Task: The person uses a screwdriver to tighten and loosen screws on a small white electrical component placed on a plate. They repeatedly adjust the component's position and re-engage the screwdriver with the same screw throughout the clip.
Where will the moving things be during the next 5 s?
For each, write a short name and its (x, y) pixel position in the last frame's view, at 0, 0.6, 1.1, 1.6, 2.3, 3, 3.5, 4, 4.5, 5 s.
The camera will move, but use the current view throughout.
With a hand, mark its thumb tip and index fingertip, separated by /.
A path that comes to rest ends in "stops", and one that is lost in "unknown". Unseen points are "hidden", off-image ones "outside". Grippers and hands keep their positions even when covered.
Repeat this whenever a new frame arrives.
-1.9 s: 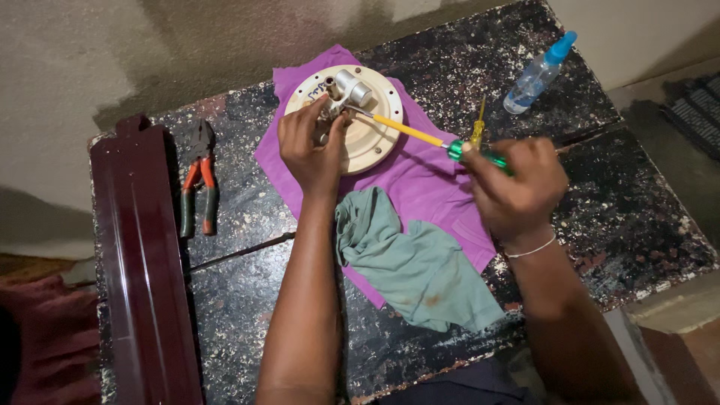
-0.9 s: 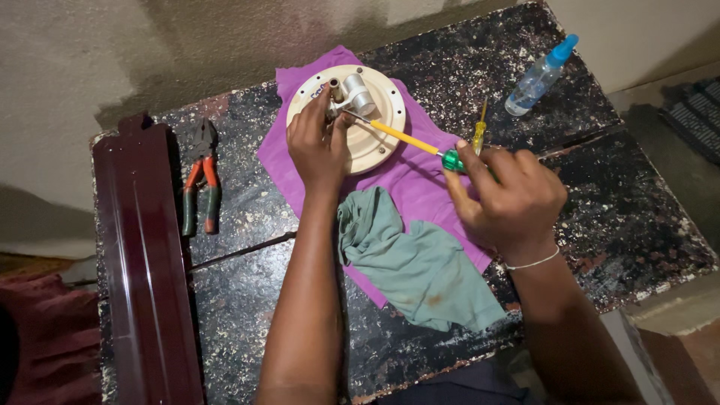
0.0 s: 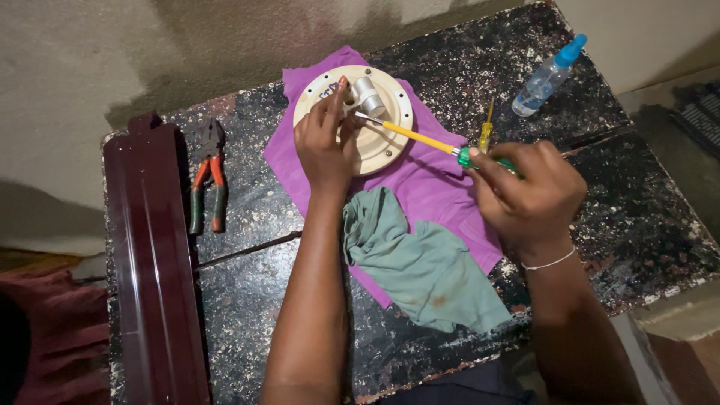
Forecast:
screwdriver with green handle and yellow shaft: (450, 150) (451, 167) (453, 146) (452, 147) stops
right hand: (473, 163)/(471, 156) (460, 191)/(480, 164) (472, 167)/(487, 150) (467, 166)/(484, 150) (465, 168)/(478, 148) (470, 164)/(480, 145) (469, 164)/(481, 144) (472, 163)/(481, 144) (465, 167)/(476, 150) (461, 170)/(471, 153)

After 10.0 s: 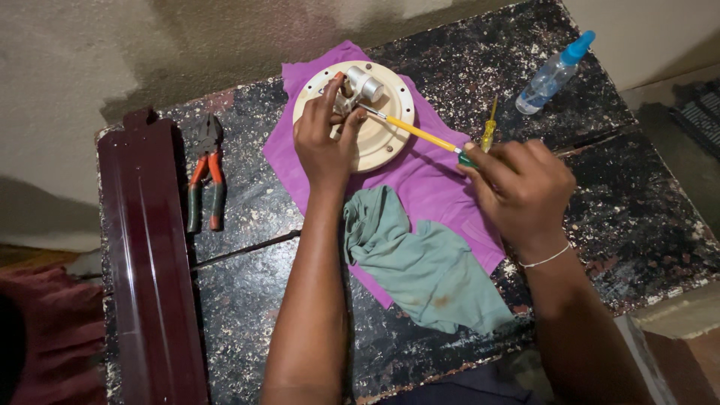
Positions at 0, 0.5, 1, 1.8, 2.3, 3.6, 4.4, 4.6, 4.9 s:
screwdriver with green handle and yellow shaft: (450, 146) (449, 146) (455, 143) (458, 123) (458, 134) (454, 146) stops
right hand: (466, 169)/(469, 146) (463, 168)/(458, 156) (479, 159)/(468, 147) (493, 149)/(515, 141) (490, 150)/(522, 151) (475, 164)/(479, 145) stops

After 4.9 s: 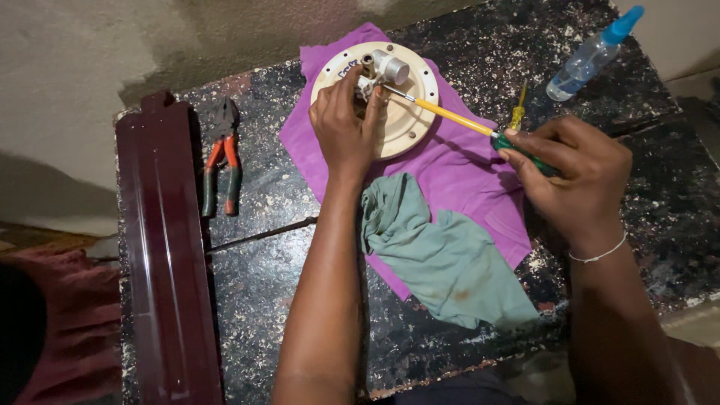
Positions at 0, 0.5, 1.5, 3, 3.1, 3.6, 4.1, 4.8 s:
right hand: (507, 152)/(513, 129) (506, 146)/(515, 134) (505, 152)/(520, 137) (496, 150)/(513, 143) (494, 148)/(515, 143) (494, 155)/(512, 141) (499, 149)/(516, 139) (494, 154)/(492, 147)

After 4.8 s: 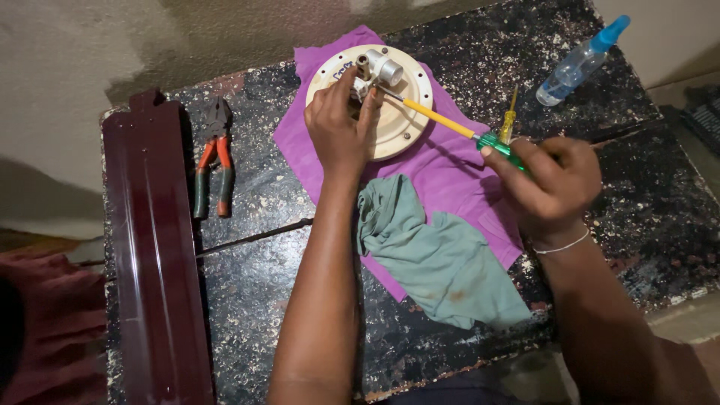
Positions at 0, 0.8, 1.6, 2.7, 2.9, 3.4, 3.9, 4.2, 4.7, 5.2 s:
screwdriver with green handle and yellow shaft: (468, 133) (475, 129) stops
right hand: (486, 157)/(485, 149) (497, 147)/(517, 139) (498, 146)/(517, 138) (501, 150)/(519, 139) stops

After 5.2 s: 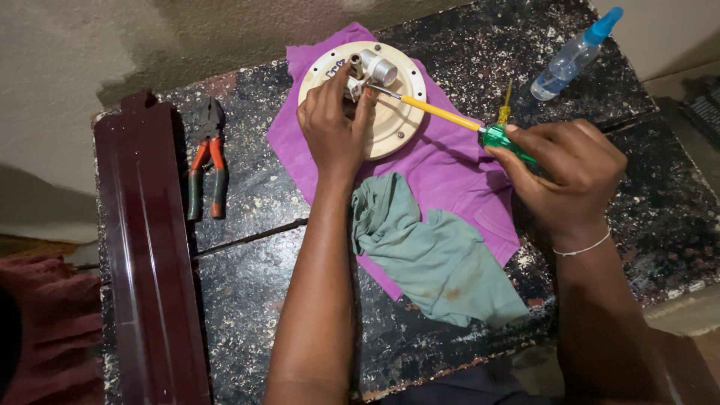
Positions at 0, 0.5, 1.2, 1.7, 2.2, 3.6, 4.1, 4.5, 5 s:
right hand: (493, 150)/(510, 137) (492, 147)/(512, 136) (494, 150)/(512, 137) (493, 151)/(514, 136) (494, 150)/(512, 137) (491, 165)/(485, 158) (482, 145)/(499, 132) (486, 156)/(491, 143) (490, 159)/(487, 145)

